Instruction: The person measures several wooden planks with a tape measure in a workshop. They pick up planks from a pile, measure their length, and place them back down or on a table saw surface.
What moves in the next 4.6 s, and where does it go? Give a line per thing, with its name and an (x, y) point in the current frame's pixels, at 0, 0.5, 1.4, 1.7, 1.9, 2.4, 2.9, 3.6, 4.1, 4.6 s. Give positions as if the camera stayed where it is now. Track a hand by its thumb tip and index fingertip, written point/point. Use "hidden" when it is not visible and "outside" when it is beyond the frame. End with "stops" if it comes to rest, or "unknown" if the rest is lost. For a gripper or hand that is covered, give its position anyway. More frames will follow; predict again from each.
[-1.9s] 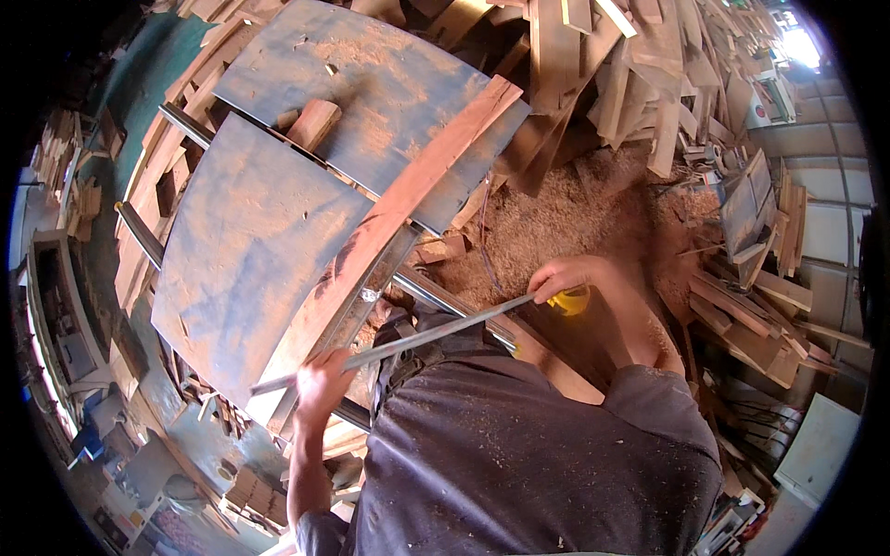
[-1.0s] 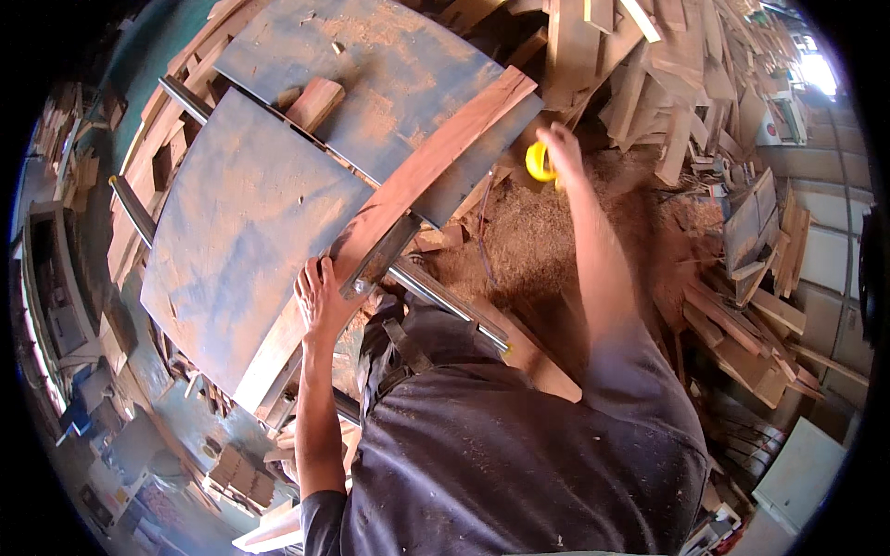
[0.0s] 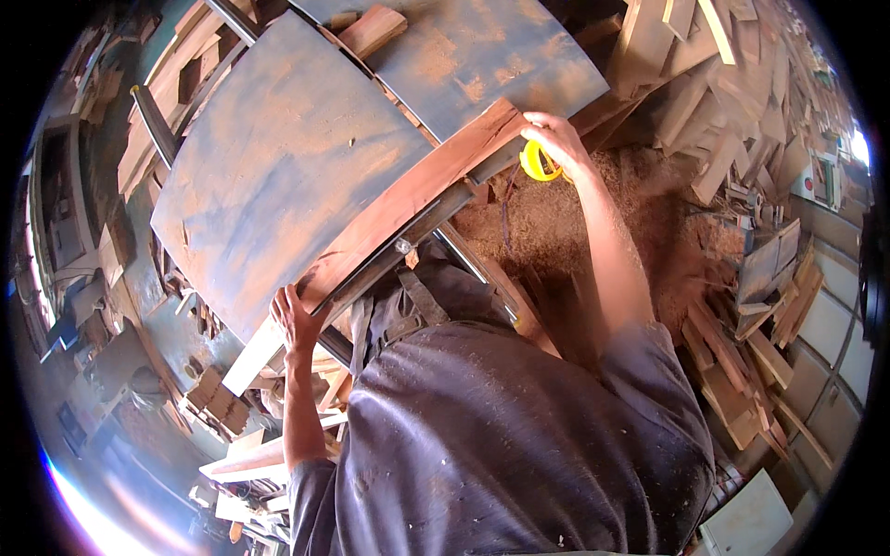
yellow tape measure: (540, 161) (532, 177) (519, 296) (521, 301) (515, 306) (508, 309) (509, 298) (487, 187) (502, 189) (521, 279)
long reddish wooden plank: (364, 234) (355, 246) (306, 212) (289, 189) (286, 182) (272, 164) (244, 155) (328, 261) (336, 281) (347, 332)
grey metal sliding saw table: (281, 167) (281, 167) (233, 155) (222, 139) (222, 132) (219, 115) (210, 104) (282, 170) (291, 186) (291, 186)
left hand: (326, 302)/(294, 284) (332, 306)/(296, 287) (331, 222)/(293, 197) (315, 201)/(277, 178) (311, 195)/(273, 173) (293, 178)/(259, 158) (275, 157)/(242, 136) (364, 264)/(338, 252) (376, 279)/(359, 274) (297, 353)/(305, 333)
right hand: (526, 130)/(527, 117) (521, 145)/(524, 131) (519, 270)/(520, 273) (525, 272)/(527, 275) (517, 276)/(516, 280) (514, 279)/(513, 282) (519, 270)/(514, 271) (457, 166)/(473, 140) (466, 180)/(471, 150) (507, 266)/(497, 234)

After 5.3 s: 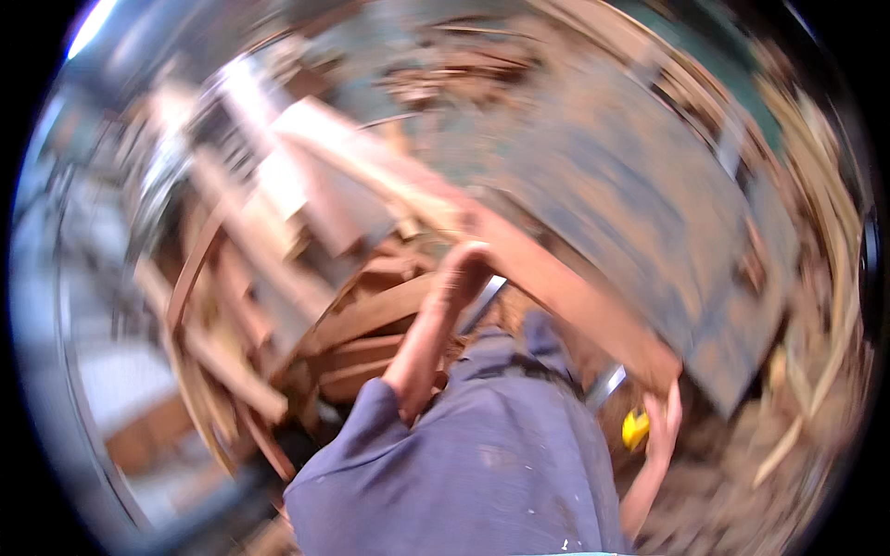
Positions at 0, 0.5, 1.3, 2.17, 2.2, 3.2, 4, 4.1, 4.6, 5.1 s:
yellow tape measure: (636, 428) (627, 378) (510, 350) (574, 403) (576, 405) (549, 482) (489, 529) (443, 534) (396, 541) outside
long reddish wooden plank: (480, 229) (411, 241) (361, 200) hidden hidden hidden hidden hidden hidden hidden
narrow tan wooden plank: hidden hidden hidden hidden hidden (459, 546) (459, 546) (459, 546) (458, 539) outside
left hand: (478, 244)/(480, 249) (427, 265)/(429, 256) (375, 203)/(365, 202) (449, 233)/(429, 207) (471, 247)/(460, 221) (570, 460)/(570, 461) (629, 467)/(629, 464) (630, 476)/(630, 472) (631, 506)/(631, 500) (623, 531)/(624, 529)
right hand: (648, 396)/(667, 367) (618, 342)/(617, 346) (489, 317)/(495, 315) (589, 372)/(585, 373) (596, 377)/(589, 378) (590, 481)/(593, 456) (506, 538)/(498, 532) (451, 550)/(439, 543) outside/(375, 550) outside

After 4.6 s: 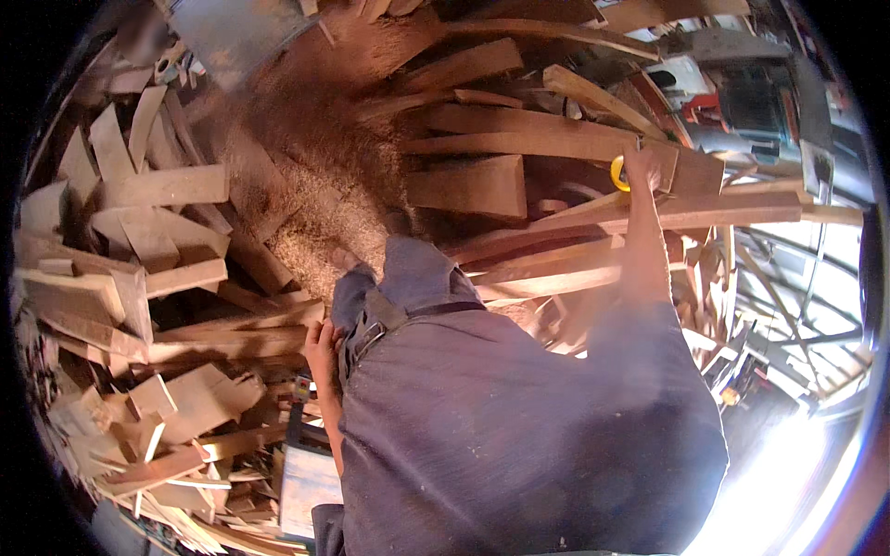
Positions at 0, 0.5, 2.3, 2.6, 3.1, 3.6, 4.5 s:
yellow tape measure: (620, 172) (589, 179) (460, 334) (458, 334) (460, 334) (470, 326) (513, 299)
narrow tan wooden plank: (526, 143) (550, 144) (334, 212) (323, 207) (314, 193) (295, 174) (417, 215)
left hand: (328, 323)/(328, 322) (308, 286)/(307, 285) (289, 231)/(337, 221) (275, 220)/(319, 205) (264, 213)/(295, 196) (259, 171)/(272, 162) (432, 202)/(463, 213)
right hand: (625, 144)/(642, 150) (610, 149)/(623, 156) (443, 305)/(441, 295) (440, 304)/(438, 297) (441, 302)/(443, 282) (460, 292)/(459, 280) (491, 251)/(505, 207)

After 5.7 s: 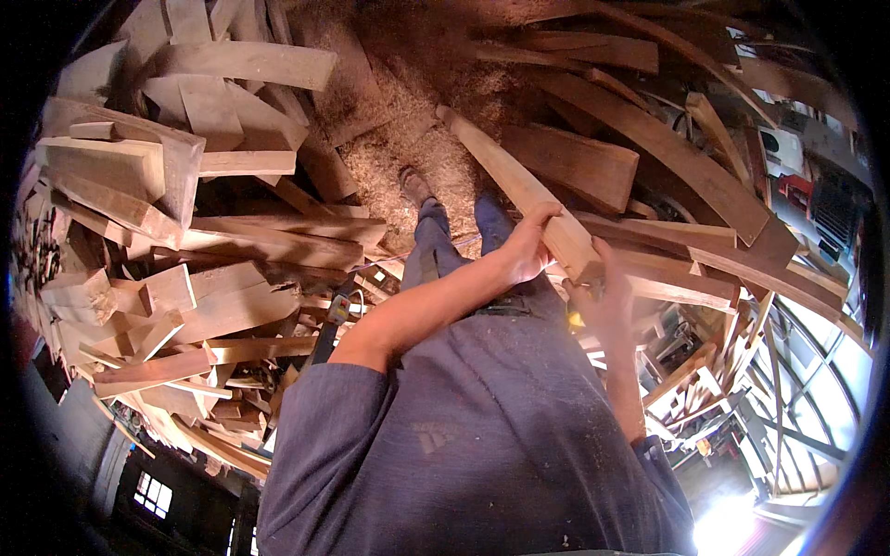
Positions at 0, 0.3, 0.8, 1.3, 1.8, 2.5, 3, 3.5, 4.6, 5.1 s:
yellow tape measure: (576, 317) (560, 314) (546, 309) (562, 298) (552, 286) (502, 290) (569, 358) (615, 406) (623, 330) (546, 279)
narrow tan wooden plank: (526, 192) (520, 197) (533, 204) (485, 160) (486, 89) (567, 170) (649, 346) (656, 395) (651, 302) (645, 306)
left hand: (556, 205)/(567, 213) (535, 217)/(551, 219) (510, 214)/(535, 222) (421, 150)/(443, 149) (444, 81)/(441, 77) (557, 171)/(558, 145) (623, 372)/(644, 336) (526, 189)/(521, 164) (376, 218)/(360, 219) (458, 138)/(443, 131)
right hand: (576, 284)/(598, 238) (571, 288)/(591, 237) (543, 295)/(568, 235) (560, 260)/(546, 239) (574, 259)/(564, 252) (527, 257)/(553, 242) (593, 307)/(619, 311) (643, 389)/(647, 397) (642, 313)/(644, 317) (567, 250)/(557, 239)

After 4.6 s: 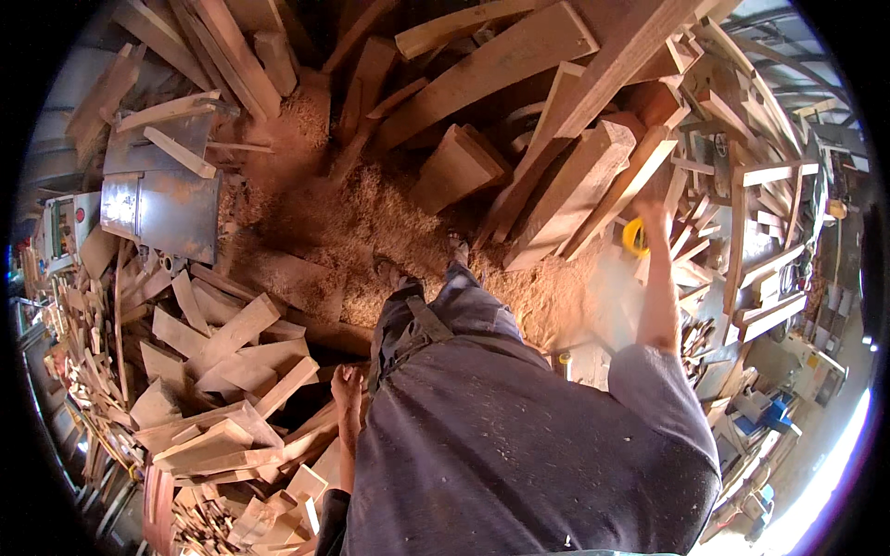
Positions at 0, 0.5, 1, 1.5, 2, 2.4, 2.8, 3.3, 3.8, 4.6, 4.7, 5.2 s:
yellow tape measure: (634, 236) (462, 315) (472, 334) (549, 253) (628, 194) (603, 311) (535, 396) (511, 425) (463, 413) hidden hidden hidden
wide rough-edged wooden plank: (573, 192) (573, 192) (573, 192) (573, 192) (564, 199) (571, 261) (544, 326) (498, 289) (518, 275) (508, 300) (512, 297) (524, 275)
left hand: (356, 367)/(348, 377) (329, 294)/(323, 296) (334, 296)/(328, 298) (326, 283)/(320, 290) (343, 293)/(335, 298) (362, 287)/(357, 277) (458, 341)/(461, 298) (503, 321)/(509, 292) (518, 310)/(535, 276) (484, 330)/(507, 300) (490, 326)/(510, 294) (522, 303)/(527, 257)
right hand: (631, 206)/(641, 203) (450, 282)/(444, 278) (466, 317)/(461, 307) (560, 206)/(571, 200) (596, 157)/(613, 116) (582, 278)/(620, 229) (535, 365)/(578, 339) (511, 393)/(498, 395) (461, 405)/(459, 387) (445, 415)/(447, 408) (447, 415)/(448, 410) (400, 405)/(404, 411)

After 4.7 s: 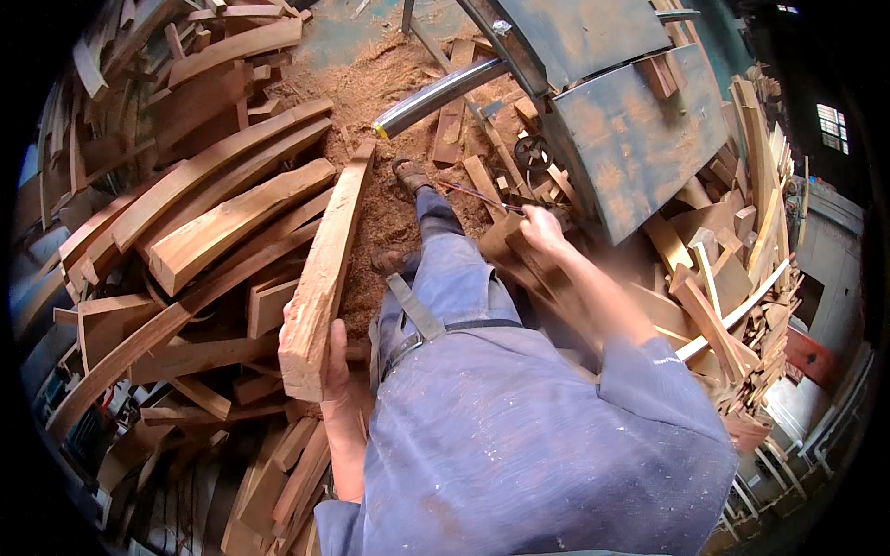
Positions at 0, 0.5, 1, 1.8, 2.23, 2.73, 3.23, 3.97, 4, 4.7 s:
wide rough-edged wooden plank: (327, 264) (305, 253) (281, 224) (264, 258) (262, 253) (311, 282) (399, 248) (275, 534) (292, 540) (456, 500)
left hand: (341, 325)/(305, 313) (295, 326)/(268, 314) (215, 314)/(199, 299) (197, 379)/(183, 360) (194, 381)/(177, 362) (318, 341)/(284, 331) (392, 296)/(341, 275) (327, 462)/(302, 420) (333, 476)/(307, 434) (436, 486)/(419, 489)
right hand: (528, 221)/(524, 216) (542, 252)/(551, 239) (549, 241)/(560, 237) (554, 224)/(556, 219) (553, 221)/(553, 215) (437, 219)/(435, 196) (392, 205)/(373, 199) outside/(264, 553) outside (341, 431)/(323, 428)

